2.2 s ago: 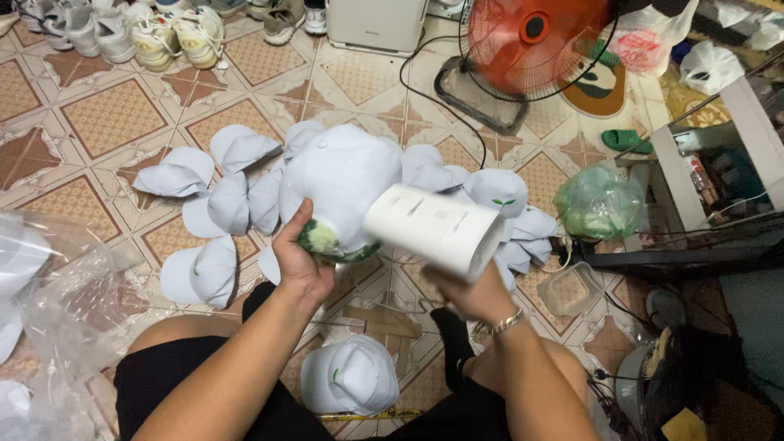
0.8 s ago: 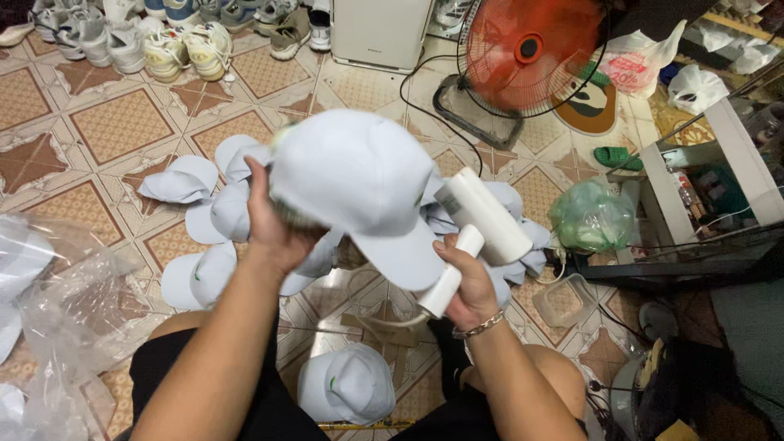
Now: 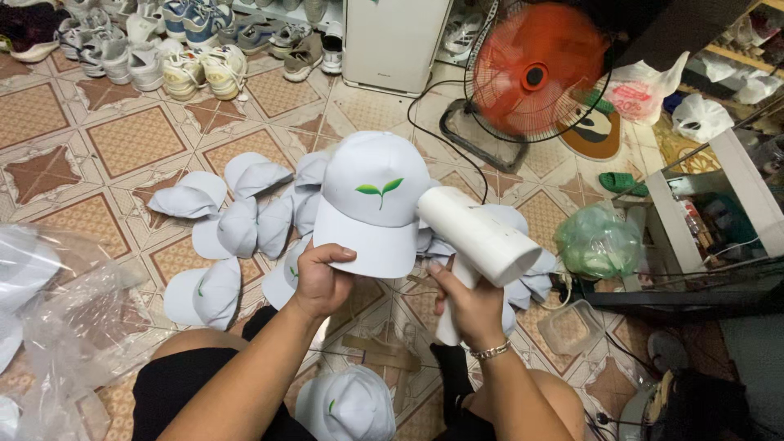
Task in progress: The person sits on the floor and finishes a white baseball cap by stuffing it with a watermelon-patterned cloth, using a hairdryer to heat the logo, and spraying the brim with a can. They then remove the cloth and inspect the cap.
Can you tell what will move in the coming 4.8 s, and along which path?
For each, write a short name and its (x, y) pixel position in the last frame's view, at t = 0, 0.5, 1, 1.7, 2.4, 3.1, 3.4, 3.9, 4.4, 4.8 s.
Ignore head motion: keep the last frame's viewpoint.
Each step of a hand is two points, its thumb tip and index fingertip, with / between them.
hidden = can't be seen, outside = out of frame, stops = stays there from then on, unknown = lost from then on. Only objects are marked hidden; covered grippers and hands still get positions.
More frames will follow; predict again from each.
white cap with green sprout logo: (371, 200) (367, 204) (357, 205) (360, 201) (366, 218) (357, 215) (355, 215) (354, 225) (310, 224) (319, 230)
white handheld hairdryer: (475, 241) (471, 233) (446, 249) (499, 234) (464, 244) (451, 250) (460, 238) (415, 256) (404, 277) (383, 330)
watermelon-patterned plush cloth: hidden hidden hidden hidden (345, 180) (331, 176) (326, 175) (326, 217) hidden hidden
left hand: (346, 253)/(357, 216) (333, 256)/(354, 217) (329, 261)/(347, 221) (317, 268)/(333, 219) (317, 282)/(342, 249) (312, 278)/(329, 248) (317, 276)/(325, 239) (346, 286)/(354, 260) (298, 237)/(303, 231) (299, 239)/(314, 229)
right hand: (433, 269)/(443, 269) (437, 281)/(443, 272) (430, 293)/(442, 267) (467, 274)/(476, 267) (457, 288)/(460, 271) (449, 297)/(454, 271) (445, 292)/(451, 273) (410, 295)/(417, 270) (405, 298)/(416, 294) (397, 341)/(397, 334)

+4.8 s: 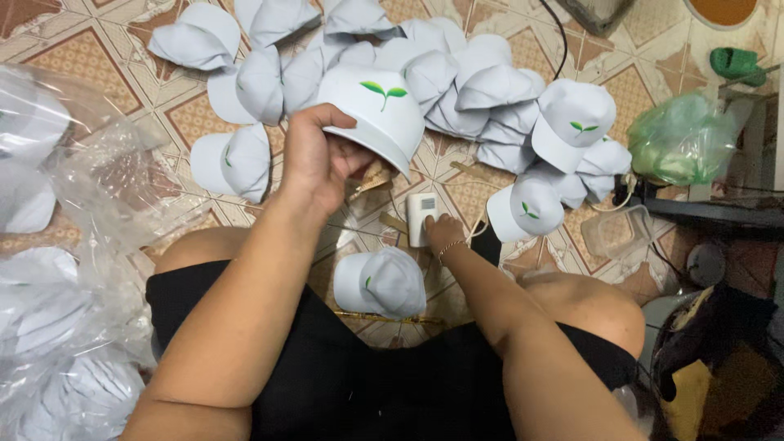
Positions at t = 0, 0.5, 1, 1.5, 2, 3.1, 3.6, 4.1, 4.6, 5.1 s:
white cap with green sprout logo: (371, 108) (419, 137) (505, 293) (536, 330) (594, 249) (335, 204) (417, 201) (416, 195) (375, 170) (421, 266)
watermelon-patterned plush cloth: hidden hidden (370, 240) (338, 279) (504, 213) (465, 276) stops
bundle of green, yellow and navy cloths: hidden hidden (453, 246) (448, 295) (378, 395) (423, 290) stops
brown floral cloth: hidden hidden (424, 203) (417, 242) (362, 238) (382, 227) stops
left hand: (346, 118)/(364, 104) (404, 153)/(416, 140) (504, 347)/(482, 292) outside (396, 436)/(370, 429) (211, 320)/(298, 177) (381, 263)/(382, 186) (392, 254)/(389, 181) (327, 198)/(343, 152) (369, 347)/(396, 213)
right hand: (434, 231)/(435, 223) (424, 221)/(453, 182) (559, 325)/(541, 319) (600, 343)/(579, 336) (585, 283)/(592, 268) (721, 354)/(745, 345) (520, 365)/(529, 350) (513, 333)/(517, 326) (519, 351)/(519, 347) (765, 397)/(721, 337)

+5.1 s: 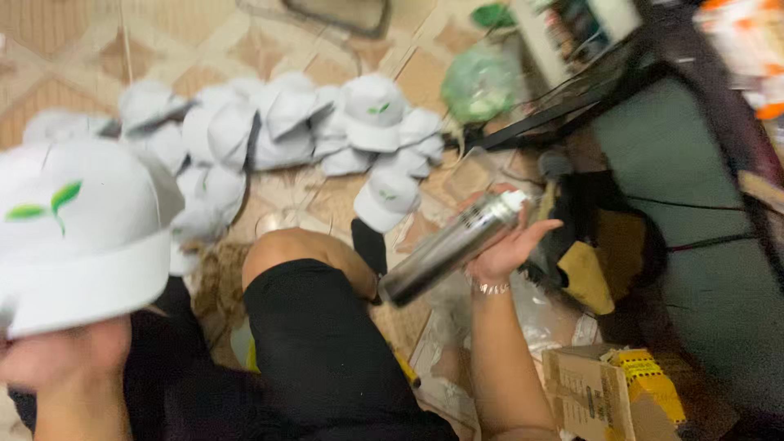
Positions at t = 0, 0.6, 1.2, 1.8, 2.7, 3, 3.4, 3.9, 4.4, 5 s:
white cap with green sprout logo: (80, 233) (59, 367) (44, 395) (24, 417) (41, 405) (41, 406) (36, 415) (64, 398) (88, 374) (100, 370)
silver spray can: (451, 249) (391, 369) (355, 356) (367, 295) (319, 319) (234, 363) (254, 321) (230, 345) (216, 379) (185, 432)
left hand: outside/(36, 198) outside outside outside/(37, 390) outside/(33, 392) outside/(43, 393) outside/(29, 405) outside/(82, 408) outside/(177, 402) outside/(195, 387)
right hand: (548, 227)/(503, 199) (450, 287)/(430, 247) (363, 338)/(386, 254) (364, 279)/(431, 211) (296, 287)/(325, 220) (248, 359)/(222, 337) (239, 356)/(223, 321) (224, 369)/(193, 340) (229, 379)/(173, 332) outside/(118, 407)

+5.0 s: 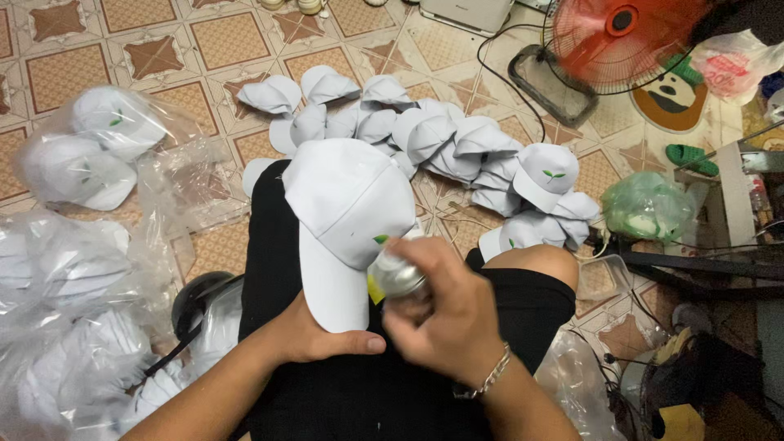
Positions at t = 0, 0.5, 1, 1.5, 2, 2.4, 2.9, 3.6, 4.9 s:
white cap with green sprout logo: (347, 223) (307, 208) (331, 186) (386, 170) (439, 152) (361, 91) (339, 86) (383, 152) (432, 259)
silver spray can: (401, 282) (624, 312) (519, 390) stops
brown cardboard strip: hidden hidden (445, 239) hidden hidden hidden hidden (576, 210) (429, 271)
left hand: (377, 348)/(376, 275) (329, 334)/(335, 276) (371, 329)/(350, 272) (433, 309)/(433, 224) (410, 206)/(404, 166) (357, 106)/(360, 122) (343, 112)/(345, 127) (356, 218)/(353, 224) (417, 290)/(417, 281)
right hand: (399, 292)/(402, 231) (593, 278)/(698, 291) (503, 384)/(530, 382) (556, 360)/(582, 353) (436, 213)/(428, 216) (378, 199)/(379, 194) (377, 247)/(381, 234) (556, 251)/(536, 234) (433, 291)/(429, 270)

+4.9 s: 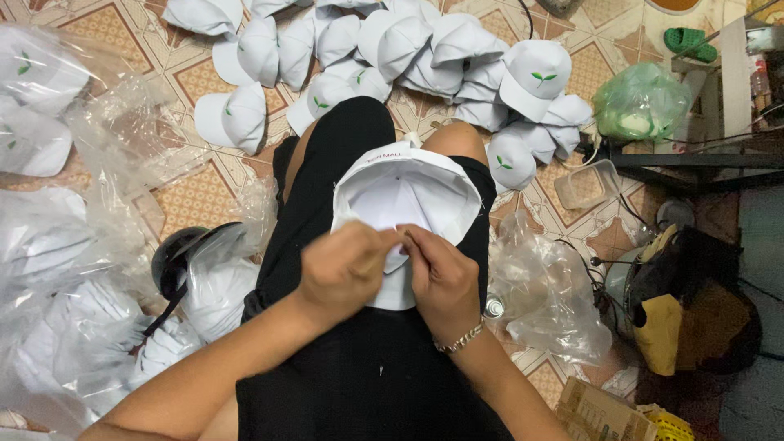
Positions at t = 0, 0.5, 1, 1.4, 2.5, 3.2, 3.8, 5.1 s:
white cap with green sprout logo: (407, 208) (407, 208) (407, 208) (402, 235) (401, 239) (415, 220) (406, 216) (396, 238)
brown cardboard strip: (399, 233) (370, 236) (381, 225) (378, 220) hidden (420, 240) (403, 232) hidden
left hand: (392, 243)/(390, 235) (377, 222)/(388, 200) (374, 226)/(370, 179) (365, 273)/(352, 264) (368, 267)/(354, 266) (350, 237)/(302, 188) (347, 204)/(354, 162) (404, 253)/(403, 236)
right hand: (409, 240)/(404, 220) (408, 254)/(398, 213) (406, 232)/(403, 216) (400, 233)/(396, 225) (382, 306)/(365, 246) (433, 256)/(481, 226) (455, 217)/(465, 190) (427, 256)/(459, 221)

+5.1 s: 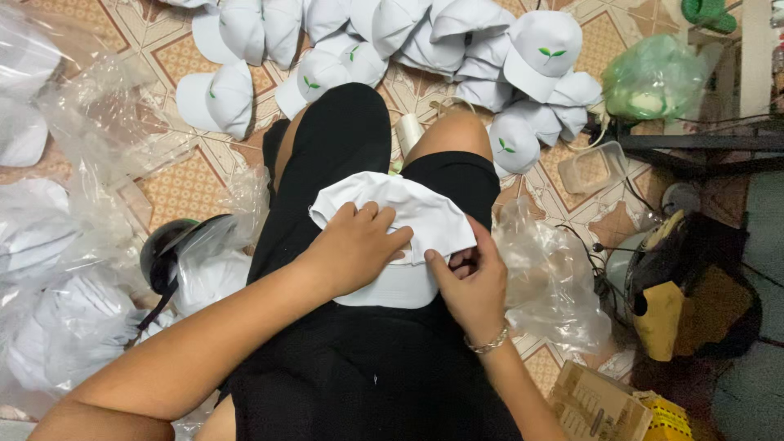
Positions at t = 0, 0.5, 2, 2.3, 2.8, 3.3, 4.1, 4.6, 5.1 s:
white cap with green sprout logo: (394, 235) (397, 269) (404, 276) (392, 249) (399, 260) (395, 262) (675, 176) (575, 213) (553, 201)
left hand: (402, 253)/(402, 234) (375, 277)/(386, 267) (319, 213)/(382, 221) (274, 216)/(364, 212) (330, 261)/(375, 227) (296, 220)/(363, 232) (301, 158)/(303, 116) unknown
right hand: (428, 254)/(462, 217) (354, 379)/(378, 372) (464, 231)/(391, 225) (495, 215)/(435, 186) (538, 201)/(458, 202) (491, 243)/(451, 246) (740, 228)/(724, 190) (611, 228)/(604, 217) (570, 223)/(566, 217)

